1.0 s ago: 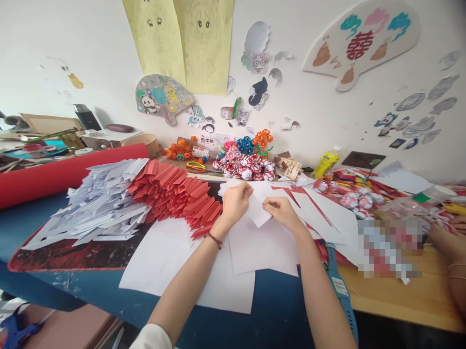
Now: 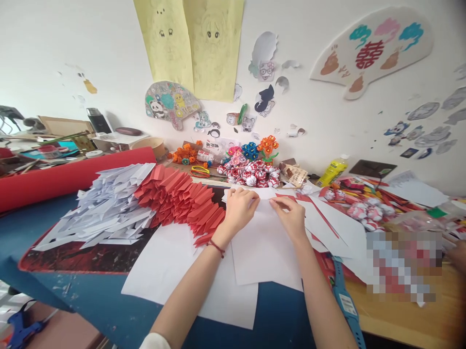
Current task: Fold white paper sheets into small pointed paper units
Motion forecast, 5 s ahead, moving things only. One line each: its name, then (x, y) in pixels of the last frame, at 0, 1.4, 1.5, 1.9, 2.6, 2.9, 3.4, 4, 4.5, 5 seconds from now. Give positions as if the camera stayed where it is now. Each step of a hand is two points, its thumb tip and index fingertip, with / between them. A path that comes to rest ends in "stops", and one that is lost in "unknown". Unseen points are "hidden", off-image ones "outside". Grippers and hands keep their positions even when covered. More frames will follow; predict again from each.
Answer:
small white paper sheet: (264, 199) (269, 200) (271, 201) (268, 201) (270, 200) (269, 203) (268, 217) (264, 224) stops
left hand: (258, 199)/(258, 202) (260, 196)/(260, 191) (264, 201)/(263, 196) (256, 197)/(258, 198) (272, 211)/(268, 193) (265, 210)/(264, 188) (271, 205)/(270, 205) (269, 205)/(267, 206) (268, 207)/(267, 208) (267, 204)/(266, 204)
right hand: (272, 202)/(271, 201) (284, 201)/(280, 202) (283, 202)/(279, 201) (277, 201)/(274, 198) (272, 204)/(274, 208) (275, 204)/(276, 209) (275, 207)/(271, 206) (272, 209)/(268, 208) (271, 210)/(267, 212) (271, 207)/(267, 207)

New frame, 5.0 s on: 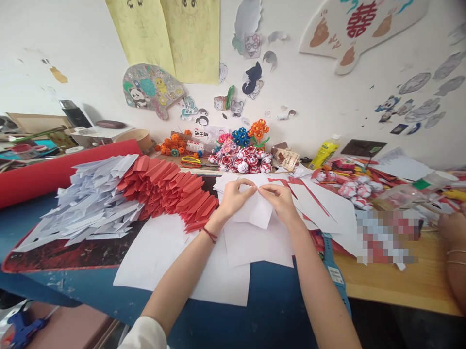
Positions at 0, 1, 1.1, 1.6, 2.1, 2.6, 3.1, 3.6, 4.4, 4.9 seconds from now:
small white paper sheet: (254, 207) (258, 198) (258, 198) (257, 197) (258, 193) (257, 191) (254, 186) (257, 183) (258, 177) (246, 173)
left hand: (256, 187)/(256, 187) (254, 182)/(254, 184) (254, 182)/(254, 185) (250, 183)/(241, 194) (253, 183)/(246, 193) (249, 181)/(242, 193) (247, 179)/(248, 183) (252, 182)/(249, 189) (251, 182)/(246, 191) (248, 178)/(247, 181)

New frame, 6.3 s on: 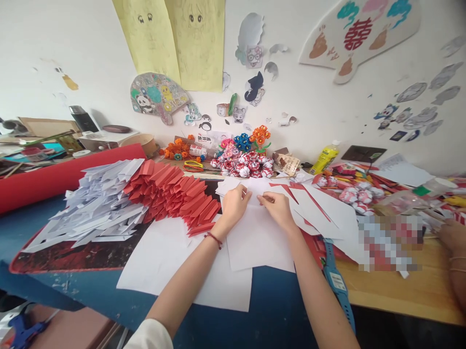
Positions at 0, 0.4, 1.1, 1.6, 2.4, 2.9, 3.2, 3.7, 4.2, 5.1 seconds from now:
small white paper sheet: (254, 195) (253, 195) (256, 191) (256, 190) (223, 168) (248, 177) (251, 178) (255, 185) (259, 184) (252, 193)
left hand: (250, 193)/(248, 194) (248, 197)/(247, 195) (248, 193)/(247, 196) (246, 192)/(246, 194) (218, 173)/(221, 175) (243, 183)/(243, 186) (241, 183)/(242, 184) (245, 188)/(251, 178) (257, 189)/(259, 181) (253, 183)/(252, 186)
right hand: (260, 196)/(262, 204) (258, 199)/(261, 207) (259, 197)/(260, 203) (259, 196)/(261, 204) (235, 182)/(240, 192) (255, 182)/(252, 188) (253, 185)/(253, 194) (259, 183)/(255, 191) (263, 181)/(260, 191) (259, 184)/(258, 187)

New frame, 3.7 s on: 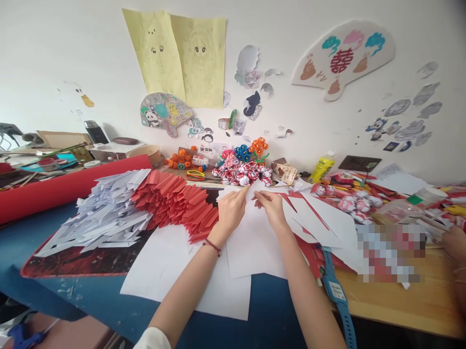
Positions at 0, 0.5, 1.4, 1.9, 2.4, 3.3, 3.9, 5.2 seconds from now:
small white paper sheet: (253, 194) (256, 192) (250, 201) (248, 202) (248, 207) (249, 206) (253, 204) (263, 198)
left hand: (244, 196)/(249, 187) (255, 197)/(256, 190) (251, 191)/(250, 194) (250, 191)/(251, 193) (248, 190)/(249, 194) (251, 192)/(247, 200) (254, 196)/(251, 202) (261, 203)/(259, 205)
right hand: (257, 191)/(254, 199) (261, 189)/(258, 199) (257, 192)/(256, 195) (255, 194)/(255, 198) (252, 198)/(253, 201) (255, 194)/(258, 201) (258, 192)/(260, 198) (271, 188)/(271, 191)

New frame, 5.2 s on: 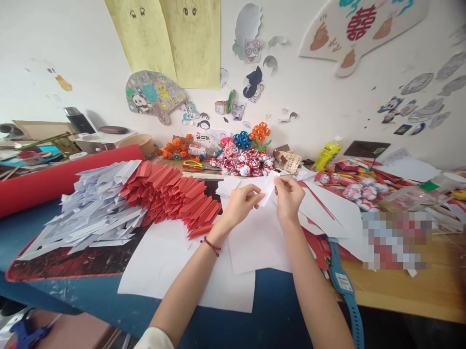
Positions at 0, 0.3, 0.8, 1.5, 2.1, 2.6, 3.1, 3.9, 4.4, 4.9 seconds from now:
small white paper sheet: (267, 189) (266, 189) (261, 188) (261, 184) (265, 183) (257, 195) (260, 201) (249, 177) (255, 182) (251, 177)
left hand: (266, 195)/(263, 197) (265, 194)/(261, 197) (254, 184)/(254, 188) (255, 191)/(257, 195) (254, 186)/(253, 191) (247, 180)/(248, 187) (246, 182)/(248, 188) (237, 170)/(240, 173) unknown
right hand: (276, 178)/(275, 181) (277, 178)/(275, 180) (271, 177)/(270, 181) (266, 179)/(268, 180) (275, 174)/(275, 180) (256, 187)/(255, 194) (259, 195)/(262, 200) (252, 185)/(251, 179) (258, 181)/(251, 179) (252, 178)/(247, 174)

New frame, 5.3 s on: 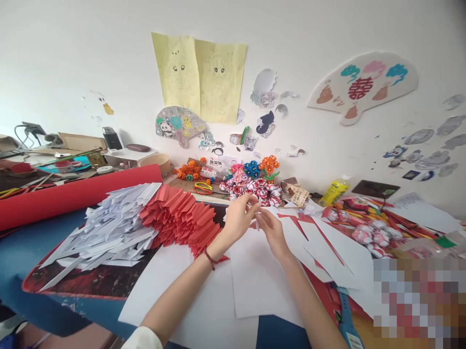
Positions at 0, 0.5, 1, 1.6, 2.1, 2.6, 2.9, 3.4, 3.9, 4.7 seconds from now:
small white paper sheet: (257, 217) (258, 213) (261, 222) (264, 221) (263, 229) (266, 227) (265, 230) (264, 231) stops
left hand: (258, 205)/(258, 203) (251, 206)/(252, 208) (253, 212)/(255, 210) (259, 209)/(258, 214) (264, 217)/(258, 219) stops
right hand: (259, 216)/(254, 209) (263, 213)/(257, 210) (260, 218)/(263, 226) (266, 221)/(264, 225) (261, 224)/(261, 228) (265, 222)/(263, 226) (264, 222)/(260, 224) (262, 222)/(258, 223) (261, 223)/(266, 232) (261, 225)/(263, 229)

